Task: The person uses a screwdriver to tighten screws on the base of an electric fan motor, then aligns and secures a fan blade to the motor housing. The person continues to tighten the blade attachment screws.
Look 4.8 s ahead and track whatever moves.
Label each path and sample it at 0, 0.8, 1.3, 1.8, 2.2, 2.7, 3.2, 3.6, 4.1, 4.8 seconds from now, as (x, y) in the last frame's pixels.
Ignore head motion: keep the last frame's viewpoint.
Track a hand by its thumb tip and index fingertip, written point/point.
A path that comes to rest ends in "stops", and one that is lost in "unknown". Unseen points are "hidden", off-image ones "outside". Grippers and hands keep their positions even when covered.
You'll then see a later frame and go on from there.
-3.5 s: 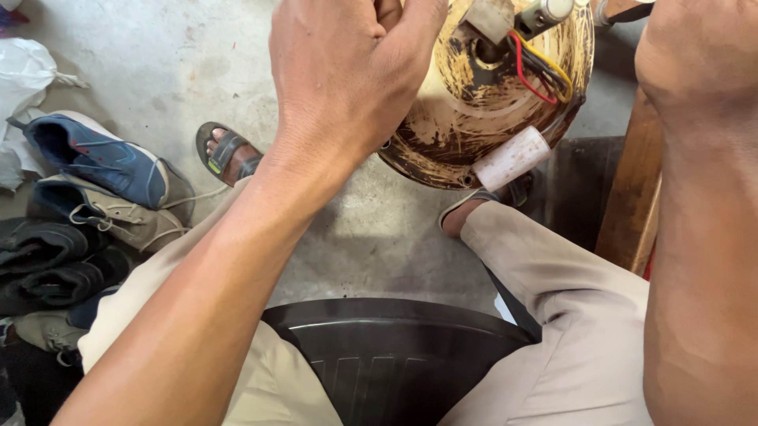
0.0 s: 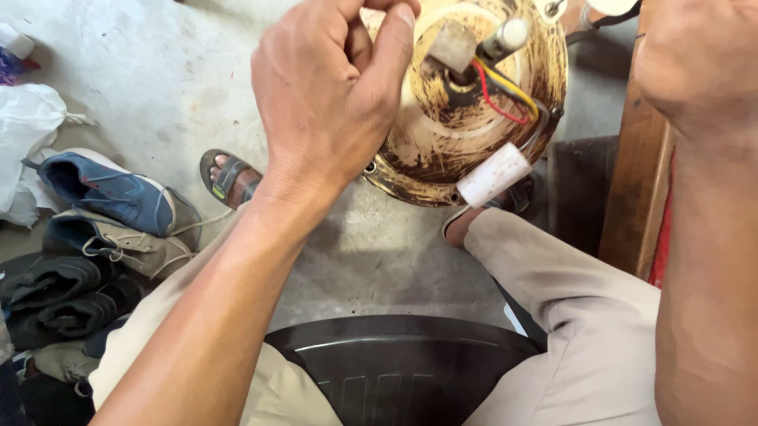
left hand: (403, 10)/(384, 46) (401, 19)/(402, 24) (402, 18)/(403, 22) (399, 22)/(400, 23) (400, 24)/(401, 26) (399, 20)/(401, 21) stops

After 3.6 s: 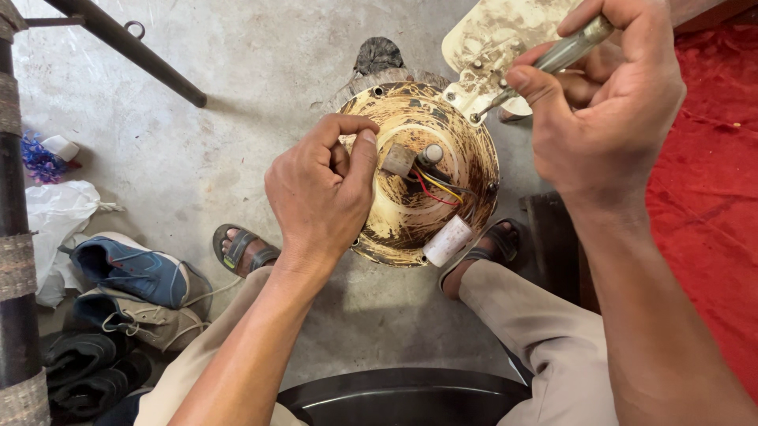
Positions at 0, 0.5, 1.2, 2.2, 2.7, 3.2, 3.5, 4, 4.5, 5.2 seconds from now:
screwdriver with translucent green handle: (552, 62) (558, 60) (550, 63) (551, 70) (553, 63) (540, 77) (542, 72) (551, 59) (530, 74) (539, 61)
right hand: (523, 64)/(570, 40) (537, 70)/(599, 6) (523, 67)/(570, 24) (535, 72)/(569, 43) (532, 70)/(577, 29) (525, 87)/(559, 51) (523, 79)/(557, 54) (525, 71)/(594, 10) (531, 81)/(548, 46) (537, 77)/(574, 8)

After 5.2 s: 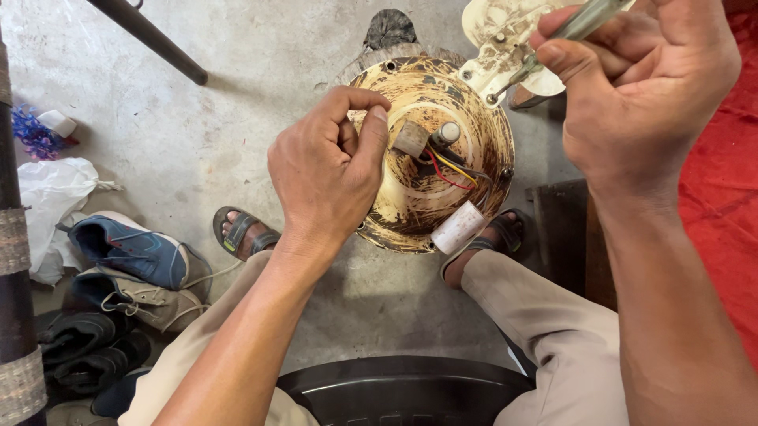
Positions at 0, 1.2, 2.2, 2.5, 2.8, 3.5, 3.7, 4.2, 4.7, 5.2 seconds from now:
screwdriver with translucent green handle: (566, 35) (559, 37) (571, 26) (603, 70) (494, 154) (423, 210) (426, 206) (579, 48) (510, 59) (510, 63)
left hand: (375, 110)/(379, 112) (373, 108)/(375, 107) (360, 107)/(371, 104) (295, 84)/(352, 61) (196, 72)/(338, 35) (340, 231)/(420, 63) (374, 228)/(427, 76) (376, 99)/(357, 81) (394, 133)/(368, 90) (394, 141)/(369, 89)
right hand: (562, 54)/outside (558, 57)/(594, 8) (569, 42)/outside (575, 67)/(607, 29) (430, 131)/(459, 124) (399, 165)/(388, 139) (380, 169)/(392, 145) (519, 39)/(514, 26) (483, 63)/(475, 44) (479, 68)/(476, 44)

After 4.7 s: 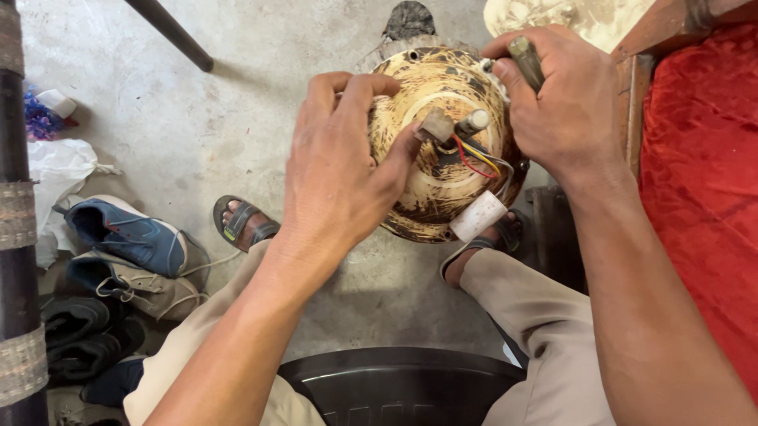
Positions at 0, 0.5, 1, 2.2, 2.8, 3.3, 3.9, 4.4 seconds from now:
left hand: (411, 131)/(387, 86) (410, 139)/(389, 86) (410, 144)/(389, 85) (418, 144)/(392, 80) (425, 148)/(396, 77) (426, 148)/(395, 78) (428, 146)/(392, 77) (420, 136)/(383, 77)

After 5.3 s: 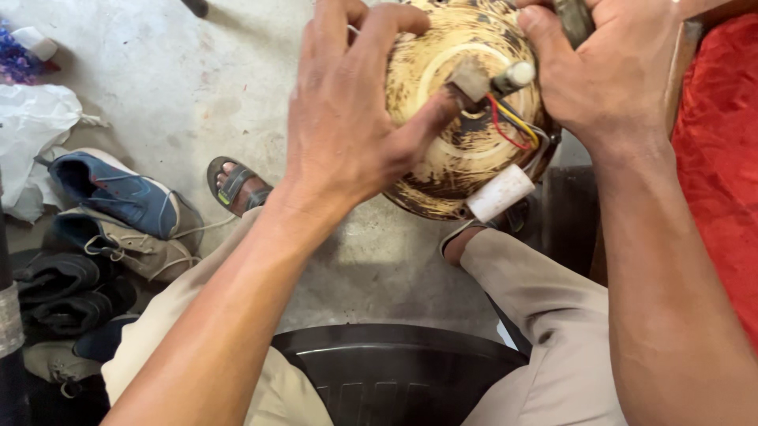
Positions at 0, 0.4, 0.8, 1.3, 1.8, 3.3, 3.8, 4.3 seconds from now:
screwdriver with translucent green handle: (572, 19) (578, 8) (575, 16) (580, 16) hidden hidden hidden (590, 37)
left hand: (454, 102)/(412, 28) (454, 98)/(413, 27) (454, 99)/(416, 25) (456, 99)/(417, 27) (450, 91)/(410, 22) (451, 93)/(410, 33) (445, 105)/(433, 89) (421, 36)/(402, 21)
right hand: (539, 23)/(545, 17) (517, 5)/(537, 9) (529, 17)/(543, 25) (540, 23)/(554, 18) unknown

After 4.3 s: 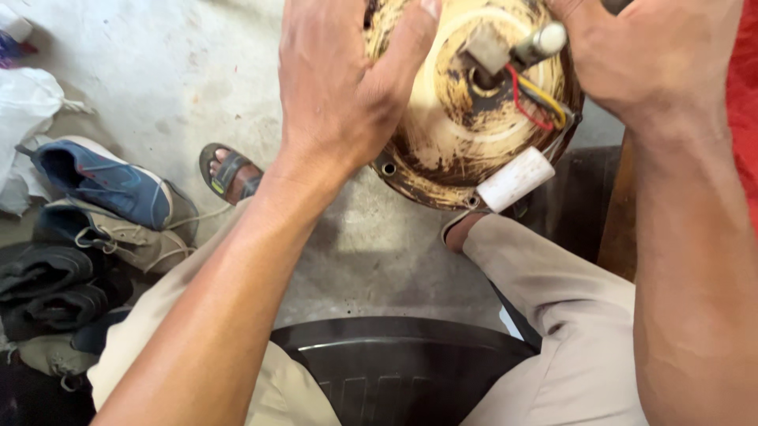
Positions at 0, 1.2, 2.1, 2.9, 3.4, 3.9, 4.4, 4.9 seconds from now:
screwdriver with translucent green handle: (616, 5) outside outside outside outside outside outside outside
right hand: (580, 3)/outside outside outside outside outside outside outside outside

